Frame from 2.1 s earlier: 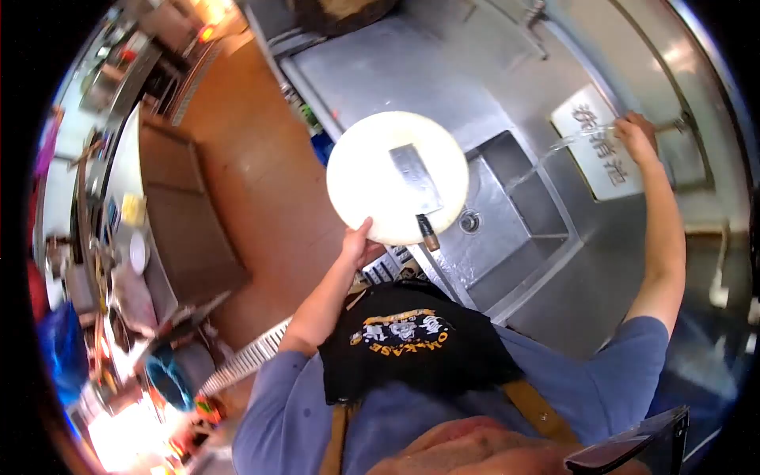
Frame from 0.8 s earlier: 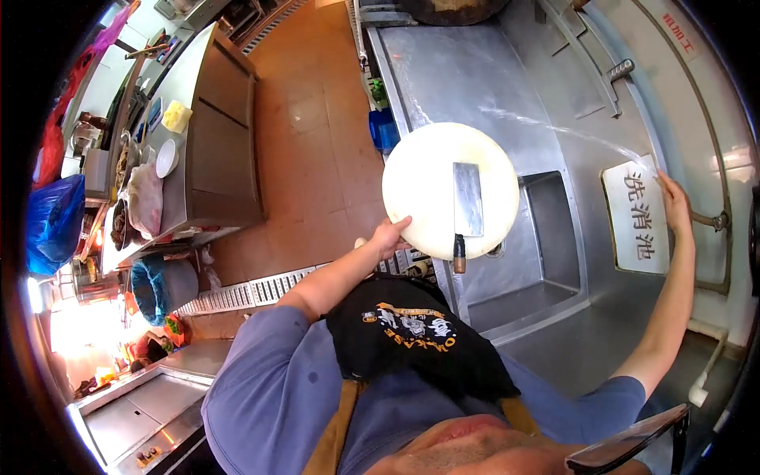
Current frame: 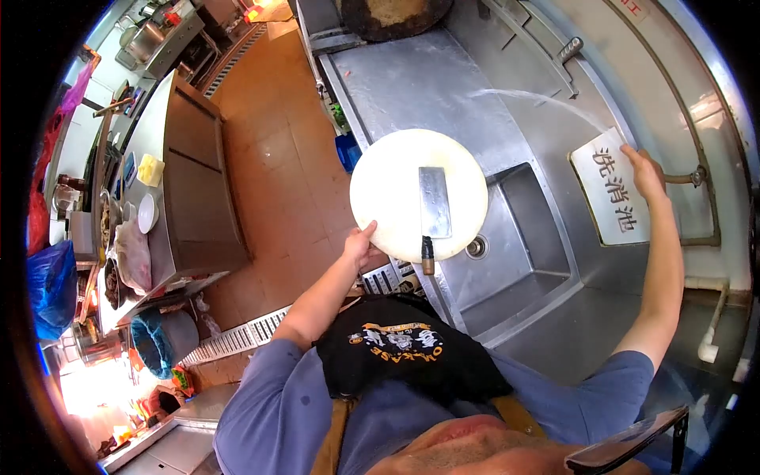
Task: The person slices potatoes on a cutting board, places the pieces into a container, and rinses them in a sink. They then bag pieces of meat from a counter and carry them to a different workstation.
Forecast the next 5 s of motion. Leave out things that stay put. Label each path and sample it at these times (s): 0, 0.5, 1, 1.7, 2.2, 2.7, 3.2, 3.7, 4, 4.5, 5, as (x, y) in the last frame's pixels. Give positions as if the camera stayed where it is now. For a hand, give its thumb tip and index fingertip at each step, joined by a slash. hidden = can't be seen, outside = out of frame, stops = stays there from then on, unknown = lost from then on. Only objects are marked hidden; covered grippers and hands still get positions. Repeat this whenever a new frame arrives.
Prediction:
left hand: (374, 223)/(374, 225) (373, 220)/(372, 224) (373, 220)/(372, 225) (349, 226)/(356, 232) (287, 290)/(293, 298) (288, 282)/(293, 287) (290, 291)/(294, 297) (294, 290)/(294, 297) unknown
right hand: (635, 160)/(625, 149) (635, 168)/(624, 157) (637, 172)/(624, 160) (638, 175)/(625, 161) (638, 179)/(626, 167) (637, 178)/(625, 168) (636, 179)/(624, 167) (634, 192)/(634, 192) unknown

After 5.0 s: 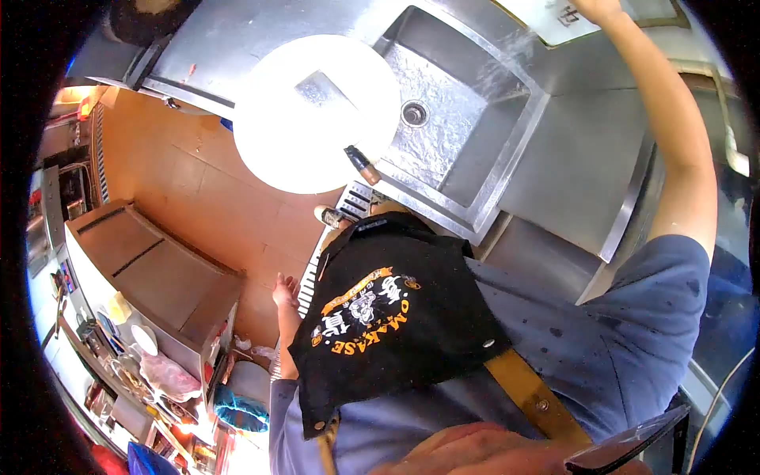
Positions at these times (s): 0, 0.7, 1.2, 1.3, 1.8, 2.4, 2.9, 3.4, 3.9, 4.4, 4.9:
round white cutting board: (316, 114) (316, 114) (313, 112) (317, 112) (336, 118) (302, 123) (264, 120) (263, 109) (210, 71) (221, 13) (235, 4)
steel cleaver: (334, 114) (334, 114) (331, 111) (342, 108) (215, 62) outside (447, 54) outside (324, 47) (380, 63) (274, 64)
left hand: (278, 272)/(282, 274) (278, 272)/(282, 275) (260, 183)/(269, 178) (267, 175)/(274, 171) (281, 181)/(288, 169) (241, 173)/(247, 172) (213, 177)/(227, 170) (209, 163)/(224, 152) (145, 114)/(163, 105) (167, 26)/(186, 16) unknown
right hand: outside/(581, 1) outside (352, 185)/(347, 155) (358, 170)/(351, 142) (212, 67)/(218, 66) (294, 10)/(295, 15) (428, 67)/(429, 73) (326, 0)/(327, 3) (308, 76)/(313, 74) (344, 87)/(351, 89) unknown

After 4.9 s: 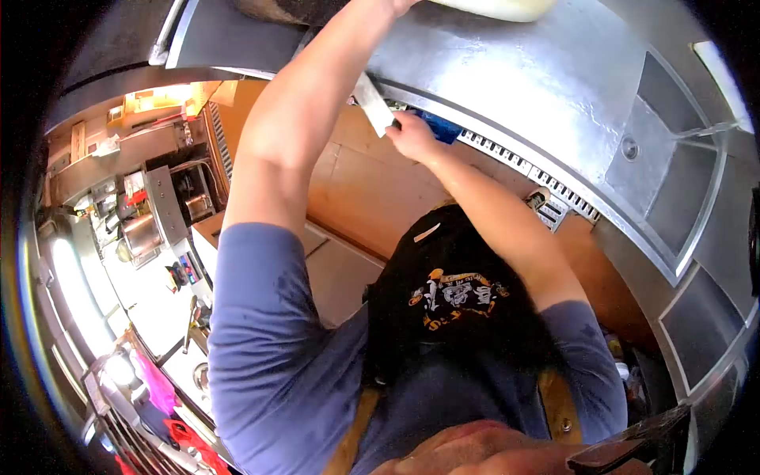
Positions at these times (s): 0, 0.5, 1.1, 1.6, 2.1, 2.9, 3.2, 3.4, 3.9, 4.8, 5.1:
round white cutting board: (463, 4) outside outside outside (466, 26) (505, 115) (517, 121) (514, 119) (524, 113) (541, 102) (541, 102)
steel cleaver: (542, 96) (431, 89) (394, 60) (520, 65) (628, 118) (643, 137) (638, 125) (648, 133) (630, 106) (555, 86) (555, 86)

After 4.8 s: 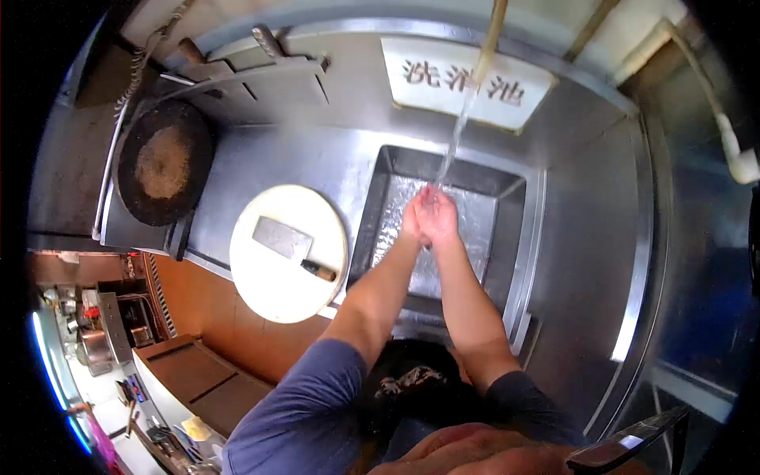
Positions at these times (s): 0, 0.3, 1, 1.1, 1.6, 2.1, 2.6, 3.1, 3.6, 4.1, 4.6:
large translucent plastic bag: outside outside outside outside outside outside outside outside (267, 472) outside outside
left hand: (419, 192)/(429, 190) (437, 182)/(448, 180) (274, 390)/(279, 386) (304, 427)/(305, 424) outside outside outside outside outside outside outside
right hand: (435, 192)/(431, 189) (454, 185)/(454, 183) outside outside (285, 225)/(289, 207) (375, 286)/(380, 279) (322, 241)/(326, 220) (352, 197)/(358, 179) (316, 279)/(313, 260) (333, 279)/(338, 261) (318, 276)/(318, 264)

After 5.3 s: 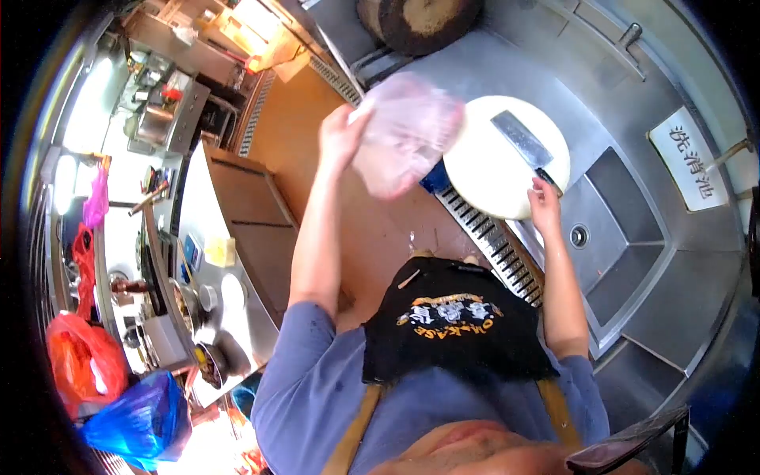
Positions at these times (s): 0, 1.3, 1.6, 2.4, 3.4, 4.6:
large translucent plastic bag: (404, 133) (442, 57) (454, 75) (471, 79) (464, 44) hidden
pile of raw meat pieces: (401, 148) (428, 63) (428, 63) (459, 78) (458, 72) (475, 76)
left hand: (370, 113)/(360, 124) outside/(455, 3) (447, 47)/(446, 37) (423, 80)/(432, 81) (454, 55)/(448, 36) unknown
right hand: (529, 192)/(533, 180) (471, 57)/(476, 57) (483, 61)/(487, 60) (527, 87)/(521, 93) (510, 50)/(520, 48) unknown

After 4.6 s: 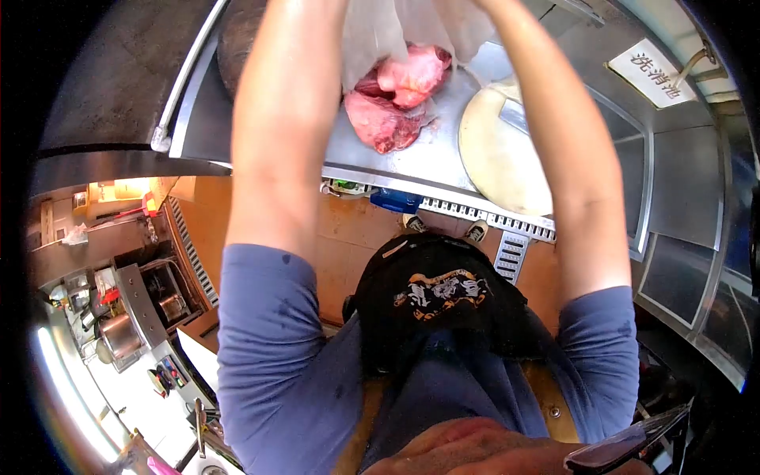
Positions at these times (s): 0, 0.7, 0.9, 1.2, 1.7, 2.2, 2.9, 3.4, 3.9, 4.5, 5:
large translucent plastic bag: hidden (501, 31) (566, 23) (626, 91) (568, 58) (588, 108) (614, 138) (639, 321) (549, 431) outside outside
small clear plastic bag: hidden hidden (431, 29) (429, 22) (499, 47) (586, 71) (617, 89) hidden hidden hidden hidden
knotted white plastic scrap: hidden (526, 54) (526, 54) (526, 54) (526, 54) (526, 54) (505, 28) hidden hidden hidden hidden

